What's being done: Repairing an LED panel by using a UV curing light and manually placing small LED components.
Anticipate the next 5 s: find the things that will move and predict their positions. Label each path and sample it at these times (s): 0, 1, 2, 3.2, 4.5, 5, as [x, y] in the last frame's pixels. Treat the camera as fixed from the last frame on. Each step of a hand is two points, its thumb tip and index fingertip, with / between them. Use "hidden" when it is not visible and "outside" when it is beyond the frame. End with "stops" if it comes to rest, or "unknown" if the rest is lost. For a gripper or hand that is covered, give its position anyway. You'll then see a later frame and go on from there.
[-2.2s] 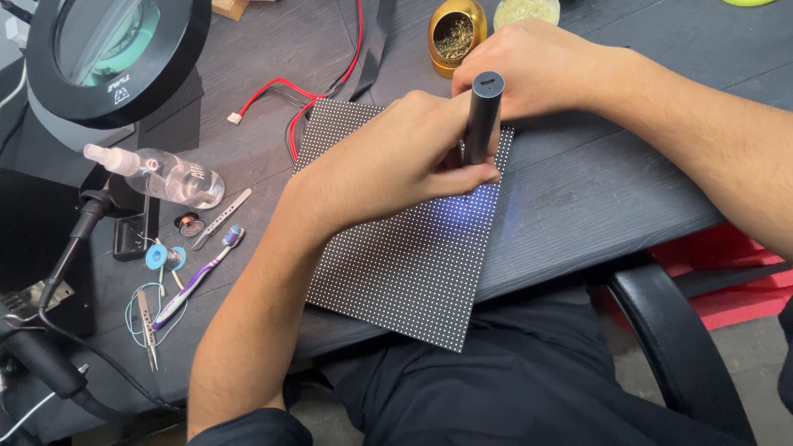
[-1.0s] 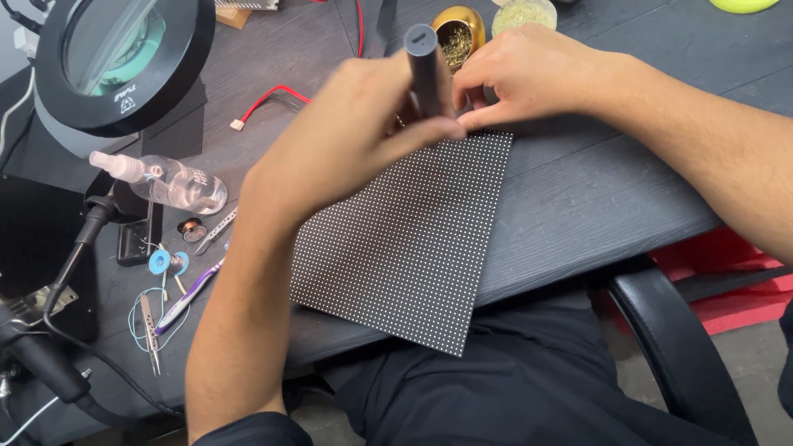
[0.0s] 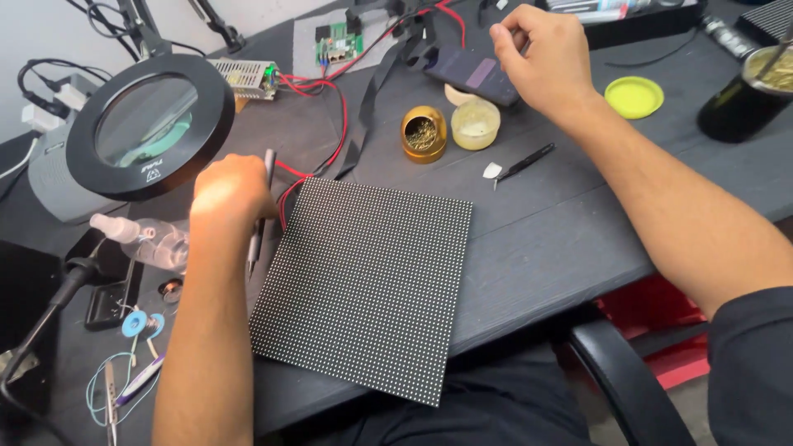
grey pen-shaped electric tool: [261, 213] [264, 234] hidden [264, 233] stops
yellow-green round lid: [633, 97] hidden [608, 102] [518, 252] stops
left hand: [260, 211]/[253, 198] [281, 233]/[248, 231] [351, 204]/[332, 184] [382, 188]/[381, 186] [411, 184]/[401, 185] [424, 189]/[414, 187]
right hand: [496, 31]/[503, 46] [520, 14]/[531, 20] [589, 137]/[598, 74] [465, 216]/[466, 198] [465, 204]/[471, 198] [463, 202]/[471, 194]

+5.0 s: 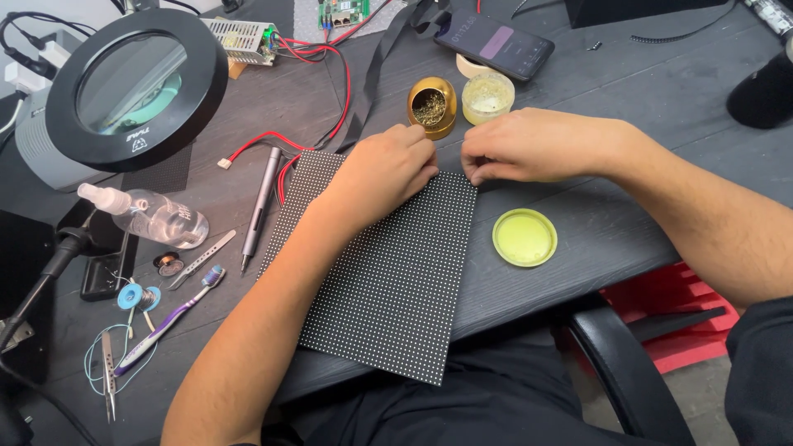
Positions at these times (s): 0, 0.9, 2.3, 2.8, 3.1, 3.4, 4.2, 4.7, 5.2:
left hand: [432, 169]/[421, 166] [484, 212]/[480, 211] [455, 171]/[448, 173] [451, 177]/[446, 171] [447, 177]/[444, 169] [449, 177]/[443, 171] [450, 176]/[443, 170] [512, 224]/[499, 223] [431, 185]/[427, 187]
right hand: [472, 184]/[481, 175] [489, 182]/[493, 174] [507, 198]/[516, 195] [484, 209]/[485, 197] [480, 203]/[489, 197] [480, 201]/[493, 197] [478, 203]/[490, 196] [484, 195]/[485, 192] [475, 206]/[489, 198]

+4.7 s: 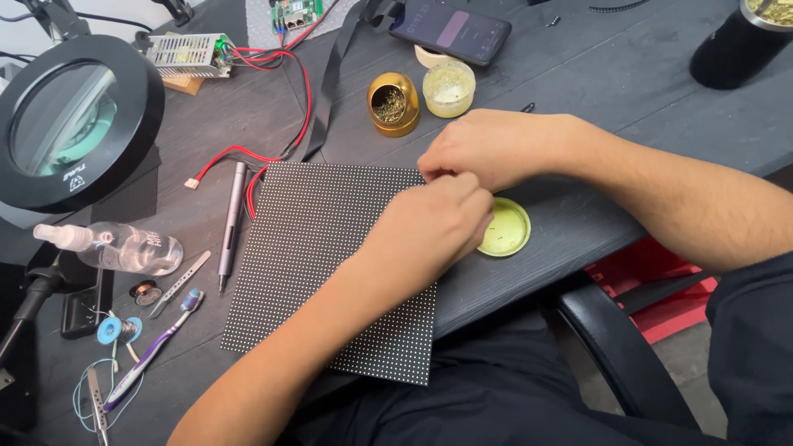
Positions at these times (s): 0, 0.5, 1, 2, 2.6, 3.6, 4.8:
left hand: [477, 214]/[464, 216] [391, 183]/[388, 186] [366, 188]/[366, 187] [375, 176]/[363, 183] [409, 180]/[396, 181] [346, 181]/[338, 184] [412, 188]/[392, 185]
right hand: [449, 187]/[450, 183] [441, 200]/[454, 190] [441, 196]/[453, 191] [478, 208]/[494, 200] [443, 167]/[446, 167] [413, 194]/[427, 190] [488, 206]/[496, 197]

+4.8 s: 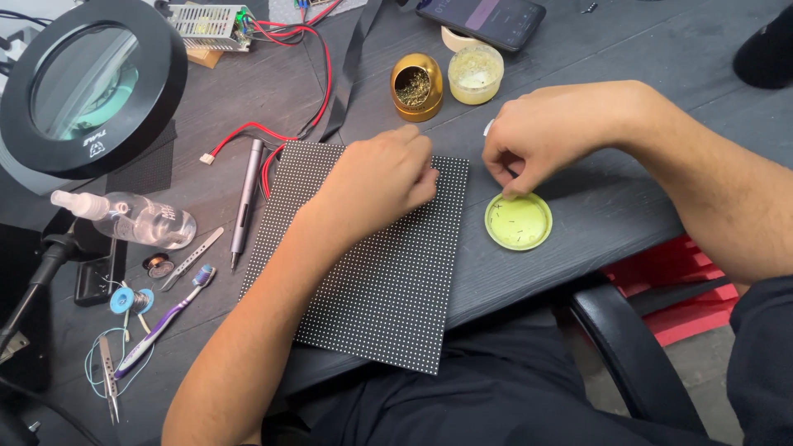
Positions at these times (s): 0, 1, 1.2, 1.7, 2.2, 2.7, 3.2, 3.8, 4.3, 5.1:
left hand: [434, 174]/[413, 170] [344, 195]/[352, 193] [349, 184]/[356, 195] [370, 188]/[365, 191] [379, 187]/[368, 192] [398, 187]/[382, 194] [411, 191]/[392, 193] [462, 208]/[449, 204] [436, 183]/[418, 186] [406, 190]/[399, 189]
right hand: [512, 197]/[521, 188] [444, 204]/[442, 191] [443, 221]/[446, 203] [447, 212]/[465, 202] [451, 212]/[466, 204] [452, 212]/[467, 204] [460, 206]/[470, 198] [490, 176]/[502, 177] [488, 175]/[498, 177] [426, 209]/[440, 199]

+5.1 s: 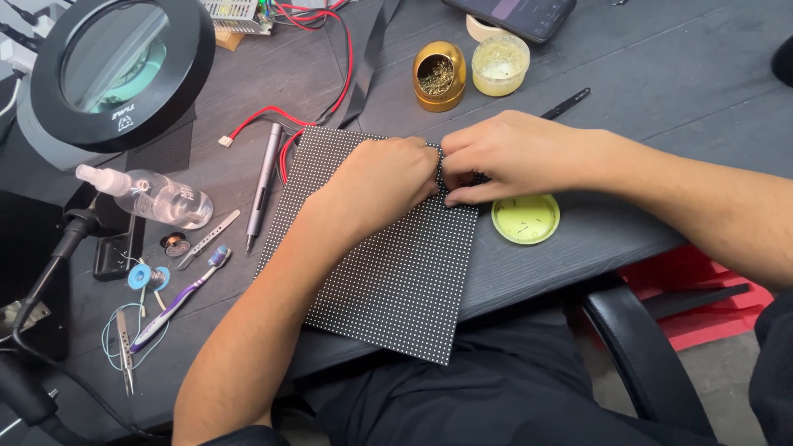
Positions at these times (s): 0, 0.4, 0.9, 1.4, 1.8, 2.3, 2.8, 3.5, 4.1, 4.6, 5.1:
left hand: [429, 177]/[421, 176] [430, 168]/[416, 172] [423, 158]/[402, 167] [499, 208]/[487, 203] [477, 184]/[452, 182] [371, 196]/[368, 191] [370, 196]/[354, 203] [361, 220]/[350, 225] [489, 220]/[470, 216] [403, 207]/[401, 204] [386, 226]/[380, 228]
right hand: [450, 197]/[464, 187] [450, 192]/[465, 188] [453, 196]/[466, 189] [467, 189]/[464, 182] [471, 195]/[477, 185] [454, 194]/[466, 188] [448, 193]/[463, 188] [503, 189]/[514, 196] [485, 157]/[499, 156] [459, 190]/[460, 183] [418, 209]/[418, 210]

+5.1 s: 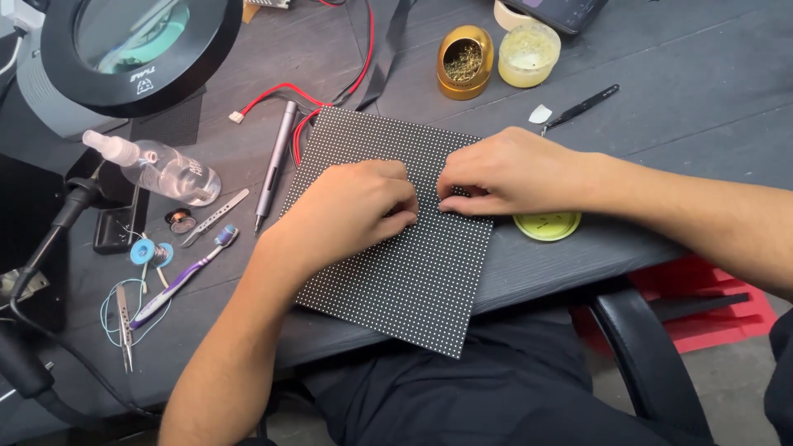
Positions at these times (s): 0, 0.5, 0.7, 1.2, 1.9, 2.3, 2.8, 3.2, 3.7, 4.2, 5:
left hand: [410, 214]/[403, 216] [430, 210]/[414, 216] [436, 217]/[422, 221] [441, 214]/[426, 212] [452, 201]/[437, 205] [496, 216]/[486, 213] [470, 195]/[474, 187] [455, 222]/[448, 214] [461, 227]/[454, 225] [473, 224]/[457, 226] [504, 217]/[504, 208]
right hand: [444, 198]/[444, 199] [445, 196]/[454, 196] [480, 186]/[492, 181] [498, 219]/[510, 204] [496, 217]/[510, 209] [552, 189]/[556, 191] [522, 168]/[527, 174] [477, 211]/[481, 201] [474, 208]/[485, 206] [492, 199]/[501, 196] [543, 180]/[562, 174]

